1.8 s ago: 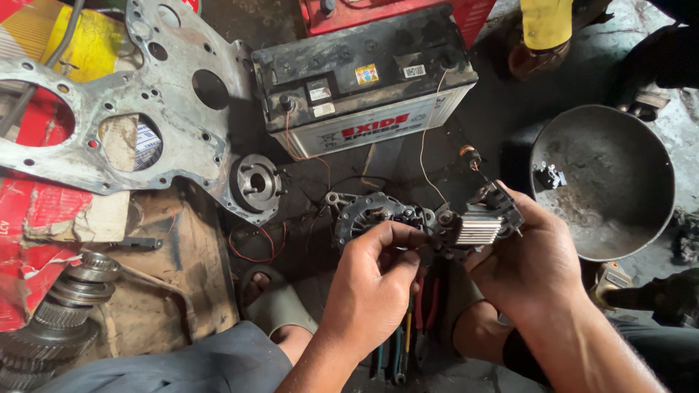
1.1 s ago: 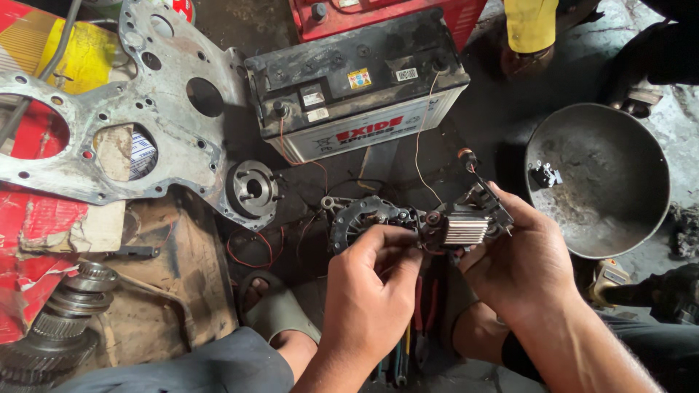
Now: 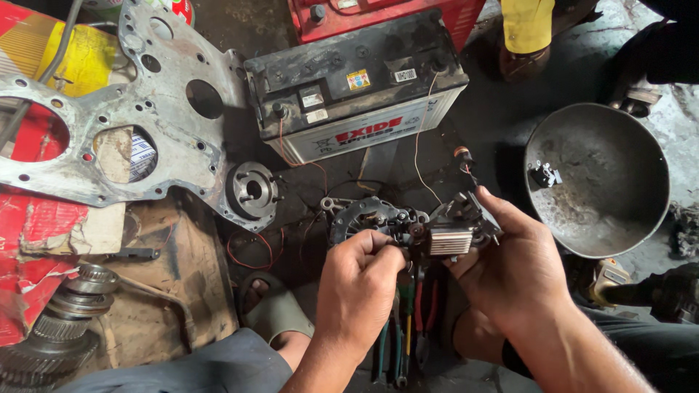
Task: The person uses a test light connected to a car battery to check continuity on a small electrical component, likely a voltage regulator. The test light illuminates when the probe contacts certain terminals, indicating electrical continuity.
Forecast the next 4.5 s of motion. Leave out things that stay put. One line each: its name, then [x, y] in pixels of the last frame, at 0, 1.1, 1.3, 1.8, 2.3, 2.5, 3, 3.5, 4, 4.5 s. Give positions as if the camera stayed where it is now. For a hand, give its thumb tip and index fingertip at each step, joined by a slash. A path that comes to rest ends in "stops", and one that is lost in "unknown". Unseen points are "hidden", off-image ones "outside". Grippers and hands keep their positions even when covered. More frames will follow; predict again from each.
black voltage regulator with finned heat sink: [454, 235] [427, 239] [430, 239] [427, 241] [440, 228] [434, 225] [414, 212] [401, 226] [396, 227] [398, 234]
test light with orange bulb: [469, 170] [472, 176] [474, 174] [471, 173] [494, 170] [496, 176] [513, 187] [507, 185] [504, 186] [501, 185]
left hand: [398, 254]/[405, 267] [393, 228]/[395, 220] [396, 230]/[398, 221] [396, 231]/[393, 231] [394, 232]/[393, 232] [400, 236]/[398, 237] [405, 237]/[400, 234] [384, 223]/[378, 216] [385, 223]/[391, 232] [385, 224]/[384, 227]
right hand: [487, 192]/[464, 197] [470, 199]/[454, 209] [471, 199]/[453, 207] [466, 200]/[452, 216] [488, 191]/[472, 201] [485, 188]/[468, 203] [474, 192]/[459, 207] [455, 205]/[447, 217] [437, 217]/[435, 230] [436, 216]/[432, 230]

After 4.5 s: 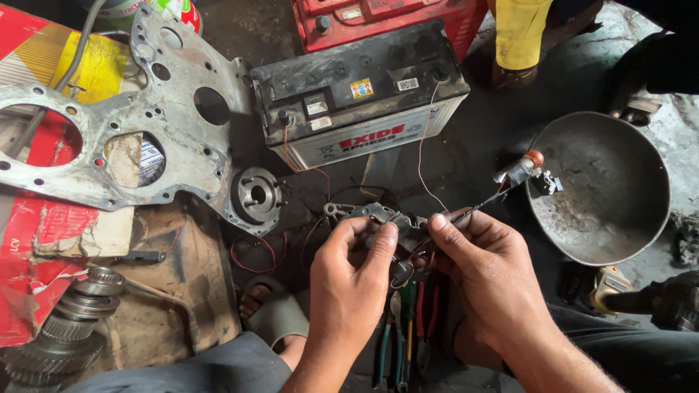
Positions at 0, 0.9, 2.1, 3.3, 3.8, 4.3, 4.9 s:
test light with orange bulb: [502, 190] [493, 180] [503, 186] [541, 177] [494, 174] [498, 175] [493, 189]
left hand: [389, 228]/[389, 230] [369, 234]/[376, 219] [429, 258]/[391, 209] [423, 255]/[388, 198] [427, 256]/[385, 196] [427, 257]/[385, 193] [408, 265]/[380, 207]
right hand: [440, 220]/[435, 234] [446, 214]/[436, 228] [446, 215]/[442, 233] [500, 180]/[492, 196] [454, 204]/[448, 216] [446, 214]/[443, 220] [419, 242]/[409, 227]

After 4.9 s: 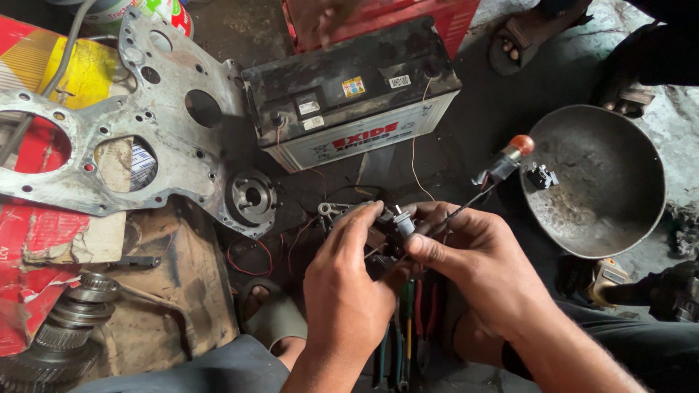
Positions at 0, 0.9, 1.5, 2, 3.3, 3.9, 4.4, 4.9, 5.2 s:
black voltage regulator with finned heat sink: [395, 231] [414, 240] [426, 261] [440, 271] [372, 235] [372, 235] [375, 236] [389, 239] [394, 238]
test light with orange bulb: [489, 183] [479, 173] [474, 158] [472, 176] [509, 223] [501, 276] [527, 275] [542, 277] [544, 270]
left hand: [406, 262]/[376, 205] [390, 242]/[392, 237] [404, 253]/[398, 234] [416, 260]/[416, 242] [364, 227]/[364, 217] [366, 228]/[368, 217] [370, 229]/[370, 216] [393, 240]/[387, 222] [402, 243]/[394, 225]
right hand: [416, 238]/[406, 224] [440, 221]/[437, 232] [454, 218]/[443, 226] [465, 202]/[453, 217] [414, 241]/[416, 232] [407, 247]/[410, 237] [416, 239]/[426, 231] [427, 235]/[434, 226] [430, 231]/[437, 221]

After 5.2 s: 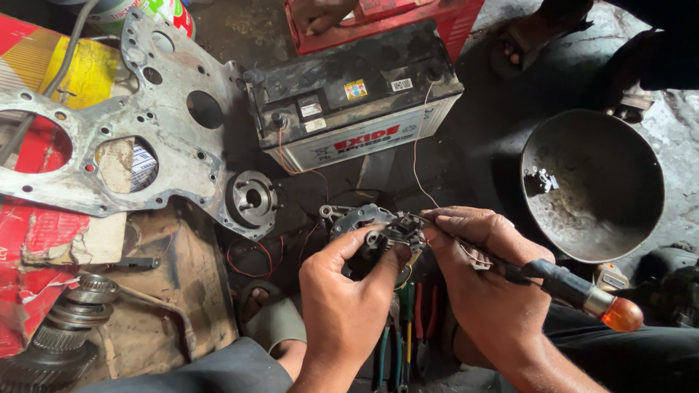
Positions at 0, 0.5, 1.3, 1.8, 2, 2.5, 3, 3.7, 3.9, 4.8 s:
black voltage regulator with finned heat sink: [396, 240] [392, 236] [371, 239] [371, 233] [371, 234] [371, 235] [370, 235] [373, 238] [376, 238] [382, 248]
test light with orange bulb: [546, 274] [547, 271] [560, 267] [517, 266] [513, 272] [508, 287] [513, 282] [501, 304] [506, 302] [510, 318]
left hand: [404, 245]/[396, 227] [396, 245]/[384, 219] [359, 225]/[356, 216] [355, 223]/[357, 217] [357, 224]/[359, 218] [357, 225]/[359, 219] [355, 225]/[359, 220] [367, 227]/[368, 218] [371, 229]/[371, 220] [398, 252]/[388, 226]
right hand: [432, 233]/[439, 224] [430, 234]/[440, 226] [437, 235]/[450, 226] [415, 242]/[422, 234] [411, 246]/[420, 237] [410, 252]/[420, 247] [414, 248]/[422, 243] [403, 257]/[415, 253] [409, 254]/[420, 249] [402, 263]/[412, 261]

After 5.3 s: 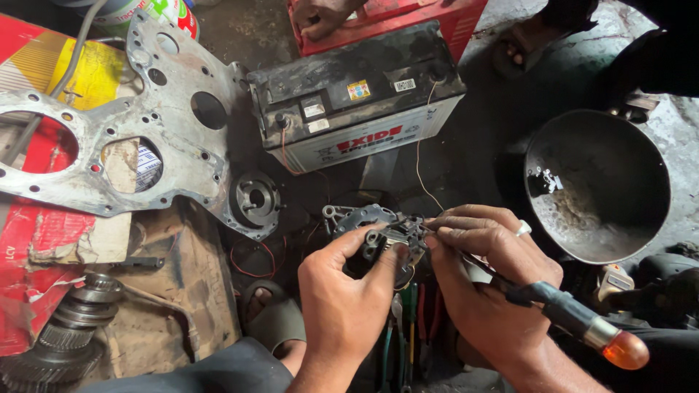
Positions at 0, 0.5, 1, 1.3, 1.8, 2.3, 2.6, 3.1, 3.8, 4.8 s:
black voltage regulator with finned heat sink: [393, 240] [393, 240] [395, 239] [394, 242] [408, 239] [405, 239] [402, 239] [403, 240] [407, 237] [391, 236]
test light with orange bulb: [546, 300] [561, 273] [540, 270] [536, 259] [541, 225] [541, 230] [588, 221] [577, 217] [560, 235] [573, 240]
left hand: [401, 245]/[394, 227] [398, 245]/[391, 226] [399, 244]/[389, 224] [394, 248]/[382, 224] [388, 259]/[395, 230] [393, 255]/[395, 227] [400, 254]/[397, 225] [401, 254]/[397, 226] [392, 259]/[405, 237] [393, 246]/[384, 215]
right hand: [431, 235]/[446, 238] [443, 227]/[456, 225] [429, 232]/[441, 229] [425, 235]/[440, 236] [428, 237]/[441, 235] [430, 235]/[441, 230] [457, 222]/[462, 217] [454, 218]/[457, 214] [436, 231]/[445, 227] [447, 230]/[454, 223]

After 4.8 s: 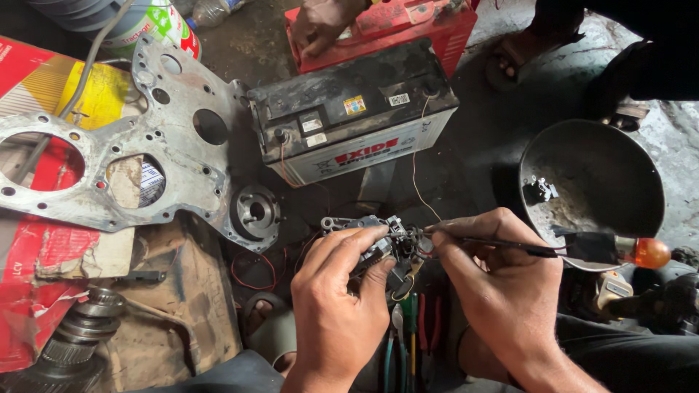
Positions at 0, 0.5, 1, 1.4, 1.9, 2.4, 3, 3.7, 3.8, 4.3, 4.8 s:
black voltage regulator with finned heat sink: [387, 247] [386, 247] [401, 255] [404, 263] [404, 264] [399, 261] [384, 257] [378, 249] [376, 250] [384, 244] [394, 249]
test light with orange bulb: [562, 248] [569, 258] [566, 262] [555, 267] [555, 272] [557, 278] [566, 283] [560, 272] [557, 270] [552, 278] [549, 282]
left hand: [389, 256]/[380, 227] [390, 259]/[376, 233] [401, 273]/[397, 244] [409, 280]/[403, 246] [409, 284]/[400, 227] [403, 271]/[407, 227] [386, 255]/[366, 206] [378, 249]/[371, 231] [374, 246]/[372, 230] [384, 252]/[384, 225] [394, 263]/[396, 236]
right hand: [442, 240]/[448, 233] [442, 242]/[449, 235] [440, 244]/[448, 236] [433, 250]/[442, 241] [430, 253]/[440, 243] [430, 254]/[442, 246] [436, 254]/[446, 247] [435, 251]/[444, 242] [433, 250]/[442, 241] [428, 255]/[438, 246] [424, 258]/[434, 249]

